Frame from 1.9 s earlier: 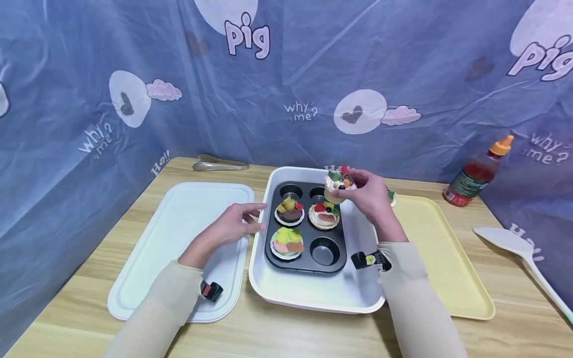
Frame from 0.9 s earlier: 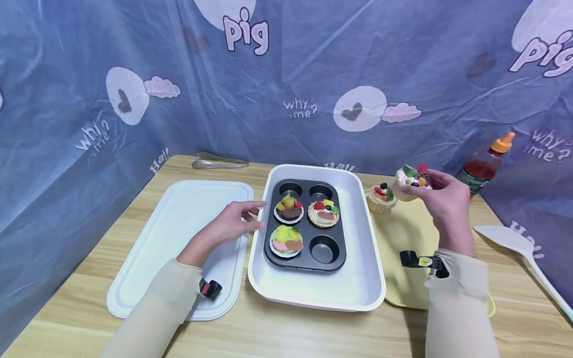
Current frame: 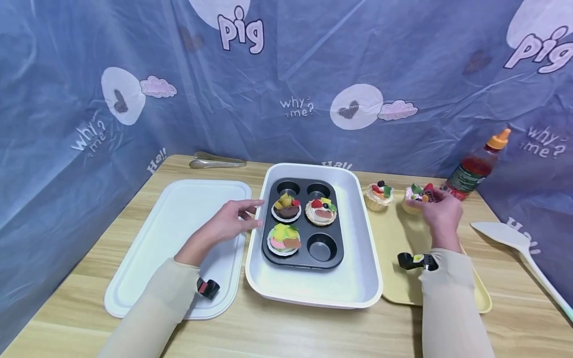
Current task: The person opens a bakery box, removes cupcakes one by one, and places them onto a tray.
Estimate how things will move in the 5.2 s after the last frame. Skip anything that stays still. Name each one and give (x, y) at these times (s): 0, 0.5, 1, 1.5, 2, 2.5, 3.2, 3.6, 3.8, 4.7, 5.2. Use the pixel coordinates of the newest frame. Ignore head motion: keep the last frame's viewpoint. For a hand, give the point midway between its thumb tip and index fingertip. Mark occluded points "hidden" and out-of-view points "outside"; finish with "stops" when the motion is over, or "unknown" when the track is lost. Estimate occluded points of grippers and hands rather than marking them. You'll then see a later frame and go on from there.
right hand: (430, 194) (432, 197) (433, 197) (433, 197) (439, 191) (436, 176) (406, 163) (366, 161) (349, 160) (294, 177) (286, 189)

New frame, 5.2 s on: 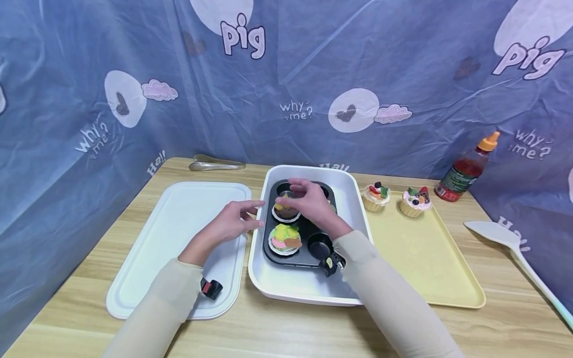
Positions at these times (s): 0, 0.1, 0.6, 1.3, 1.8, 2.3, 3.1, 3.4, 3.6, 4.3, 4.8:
right hand: (287, 190) (286, 191) (285, 199) (287, 206) stops

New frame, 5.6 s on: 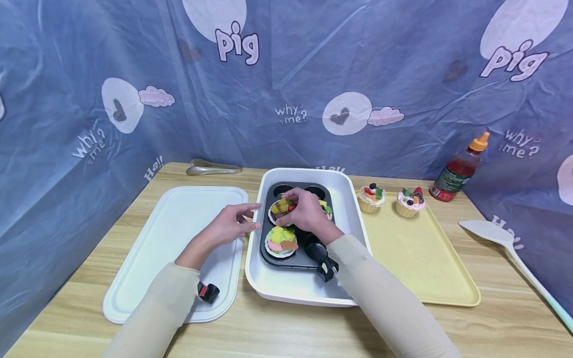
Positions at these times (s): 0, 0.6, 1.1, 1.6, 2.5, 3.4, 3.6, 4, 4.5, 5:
chocolate cupcake with yellow fruit: (282, 210) (288, 201) (298, 196) (314, 193) (358, 187) (385, 207) (381, 214) (380, 220) stops
right hand: (284, 212) (290, 200) (300, 192) (318, 189) (364, 181) (393, 203) (388, 212) (385, 218) stops

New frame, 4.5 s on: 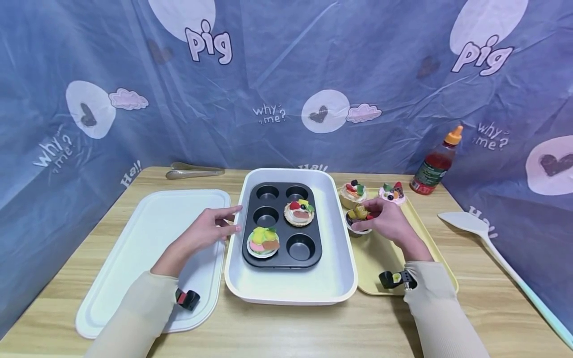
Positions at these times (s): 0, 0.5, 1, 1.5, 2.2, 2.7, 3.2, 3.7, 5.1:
right hand: (364, 217) (363, 217) (363, 214) (356, 197) (306, 192) (308, 200) (304, 205) (303, 207) (303, 210)

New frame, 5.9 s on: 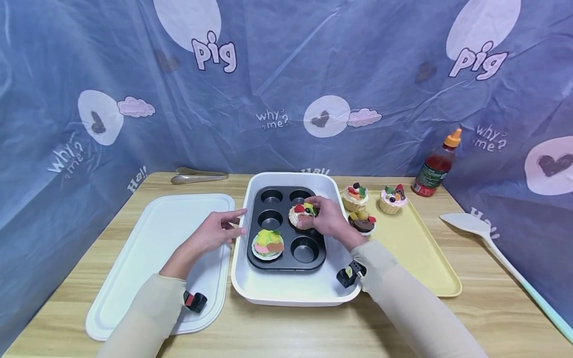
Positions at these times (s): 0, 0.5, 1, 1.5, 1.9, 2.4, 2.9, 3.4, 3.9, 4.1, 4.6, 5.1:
cream cupcake with strawberry and wafer: (303, 216) (303, 215) (303, 215) (305, 212) (307, 210) (310, 208) (311, 206) (319, 197) (370, 187) (385, 188) (400, 199) (404, 207)
right hand: (307, 213) (307, 212) (307, 213) (308, 207) (310, 205) (315, 204) (317, 202) (327, 192) (375, 182) (390, 183) (409, 193) (412, 207)

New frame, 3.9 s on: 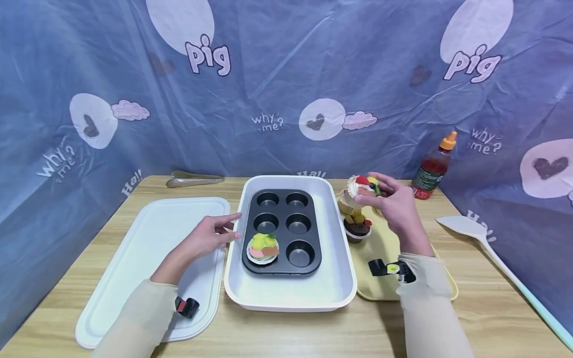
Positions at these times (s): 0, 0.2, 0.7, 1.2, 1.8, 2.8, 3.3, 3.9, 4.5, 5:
cream cupcake with strawberry and wafer: (363, 190) (378, 191) (393, 202) (398, 210) (399, 225) (398, 230) (391, 234) stops
right hand: (370, 185) (385, 186) (404, 196) (407, 209) (407, 220) (407, 221) (416, 215) (406, 190) (342, 186) (297, 202)

